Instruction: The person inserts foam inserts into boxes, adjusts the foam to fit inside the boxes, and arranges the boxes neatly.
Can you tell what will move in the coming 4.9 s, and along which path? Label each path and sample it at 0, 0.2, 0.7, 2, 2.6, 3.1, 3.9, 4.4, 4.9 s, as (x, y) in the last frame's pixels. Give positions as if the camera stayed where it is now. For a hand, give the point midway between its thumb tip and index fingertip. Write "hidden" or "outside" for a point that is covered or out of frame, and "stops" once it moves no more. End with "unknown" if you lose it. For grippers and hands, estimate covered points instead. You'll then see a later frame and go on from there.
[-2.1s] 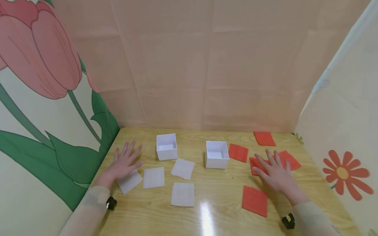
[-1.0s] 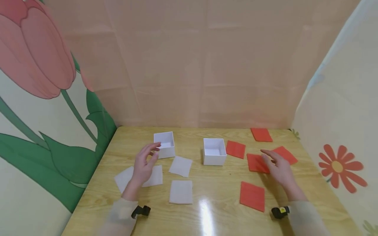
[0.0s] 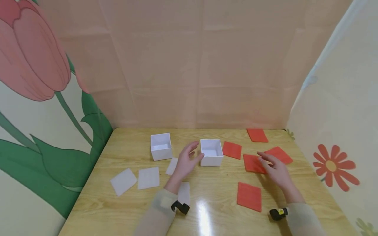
right hand: (266, 156) (264, 157) (261, 159) (261, 162) stops

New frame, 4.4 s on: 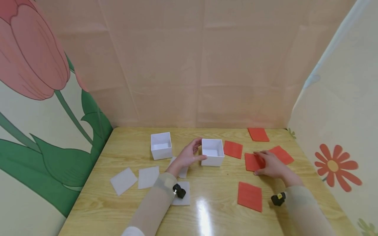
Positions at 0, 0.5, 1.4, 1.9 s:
red foam square: (255, 162) (255, 162) (247, 153) (238, 150)
right hand: (260, 163) (260, 163) (253, 154) (245, 152)

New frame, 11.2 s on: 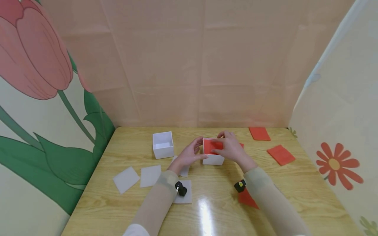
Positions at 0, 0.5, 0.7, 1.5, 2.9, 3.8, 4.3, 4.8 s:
right hand: (218, 147) (225, 146) (225, 147) (219, 149) (227, 142) (248, 175) (253, 185) (253, 191)

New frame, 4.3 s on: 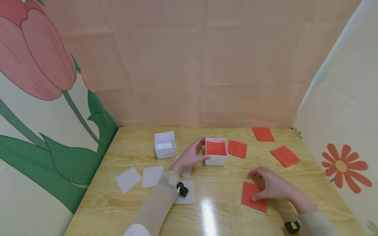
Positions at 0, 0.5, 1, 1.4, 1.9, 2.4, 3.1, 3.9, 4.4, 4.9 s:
red foam square: (254, 197) (254, 196) (251, 195) (249, 194) (249, 194) (248, 192) (245, 186) (241, 178) (239, 176) (236, 172)
right hand: (257, 186) (257, 192) (258, 195) (257, 195) (257, 195) (256, 193) (252, 187) (249, 180) (247, 177) (245, 173)

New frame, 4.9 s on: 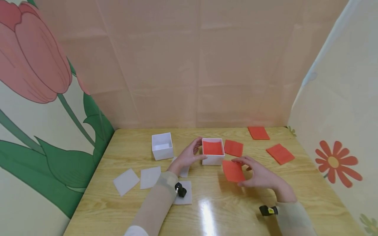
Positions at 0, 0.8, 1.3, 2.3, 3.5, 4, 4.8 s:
red foam square: (233, 171) (228, 162) (222, 153) (213, 145) stops
right hand: (242, 172) (236, 164) (231, 154) (221, 145) (221, 143) (221, 146) (215, 147)

